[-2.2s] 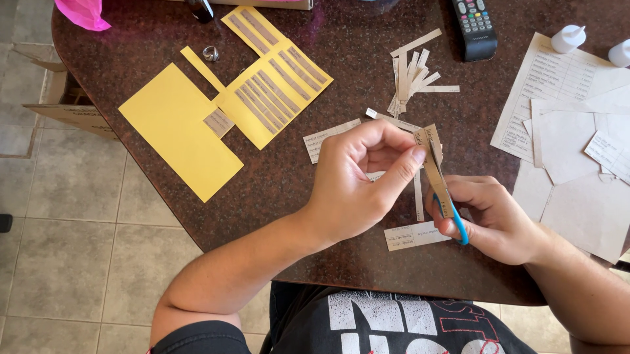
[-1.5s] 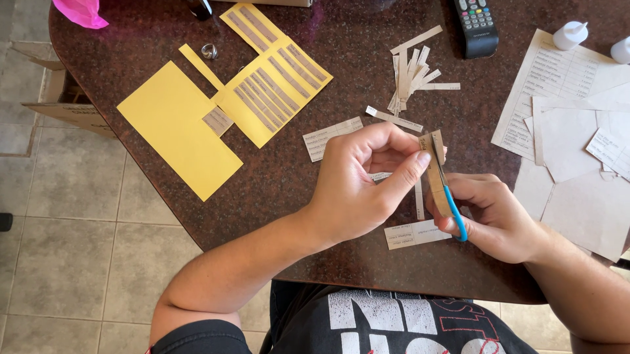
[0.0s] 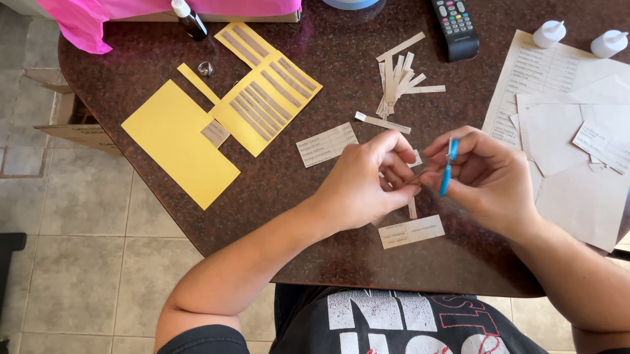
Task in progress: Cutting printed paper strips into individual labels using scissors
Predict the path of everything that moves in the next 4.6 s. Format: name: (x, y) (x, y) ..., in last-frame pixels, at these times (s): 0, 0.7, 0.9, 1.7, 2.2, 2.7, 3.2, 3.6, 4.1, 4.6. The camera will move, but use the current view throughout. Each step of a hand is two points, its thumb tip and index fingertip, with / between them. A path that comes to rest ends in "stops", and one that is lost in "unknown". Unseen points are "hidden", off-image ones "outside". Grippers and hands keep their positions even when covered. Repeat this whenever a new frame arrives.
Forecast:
blue-handled scissors: (449, 165) (477, 174) (467, 176) (424, 189) stops
printed brown paper strip: (415, 179) (416, 146) (411, 144) (387, 126) (385, 125) (382, 123) stops
left hand: (418, 195)/(410, 168) (430, 179)/(430, 177) (425, 177)/(422, 177) (399, 156)/(393, 157) (399, 155)/(392, 157) (395, 152)/(390, 153) stops
right hand: (423, 181)/(438, 165) (433, 188)/(457, 174) (431, 197)/(443, 179) (428, 219)/(425, 221) (422, 216)/(429, 223) (423, 216)/(428, 223) (421, 215)/(431, 224) stops

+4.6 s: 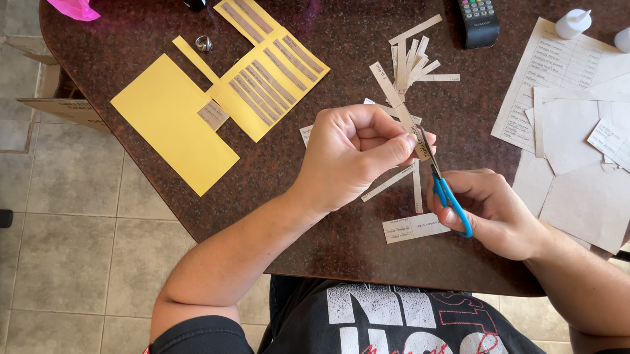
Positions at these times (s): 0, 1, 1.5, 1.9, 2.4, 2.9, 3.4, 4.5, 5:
printed brown paper strip: (401, 110) (400, 109) (407, 115) (418, 137) (419, 135) (418, 132) (415, 131) (418, 140) (418, 141)
left hand: (415, 143)/(405, 145) (414, 142)/(404, 146) (415, 142)/(406, 142) (427, 160)/(416, 166) (425, 158)/(413, 161) (424, 157)/(413, 158) stops
right hand: (441, 214)/(447, 221) (438, 211)/(447, 222) (443, 219)/(446, 222) (452, 227)/(429, 210) (450, 224)/(436, 216) (445, 220)/(446, 218) (440, 217)/(446, 219) stops

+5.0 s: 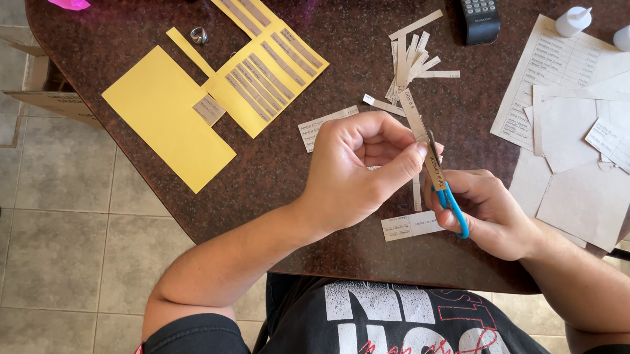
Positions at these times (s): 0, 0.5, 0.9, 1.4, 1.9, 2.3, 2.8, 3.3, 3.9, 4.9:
blue-handled scissors: (445, 186) (446, 186) (446, 186) (448, 188) (448, 188) (448, 186) (451, 182) (510, 121) (554, 87) (445, 133)
printed brown paper strip: (421, 139) (424, 143) (424, 143) (431, 156) (432, 160) (432, 158) (433, 158) (424, 136) (404, 168) hidden
small printed paper piece: hidden hidden hidden (379, 167) (379, 167) (379, 167) (379, 167) (379, 167) (379, 167) (449, 153)
left hand: (425, 151)/(413, 153) (428, 155)/(417, 159) (428, 155)/(417, 158) (426, 153)/(420, 155) (429, 155)/(424, 157) (427, 154)/(422, 158) (427, 153)/(421, 155) (424, 138)/(416, 139) (415, 183)/(409, 163) (403, 199)/(414, 141)
right hand: (441, 217)/(444, 218) (441, 217)/(444, 218) (441, 216)/(449, 218) (445, 220)/(445, 219) (444, 220)/(446, 219) (441, 217)/(447, 217) (445, 214)/(447, 217) (497, 149)/(478, 177) (539, 97)/(502, 127) (436, 159)/(445, 171)

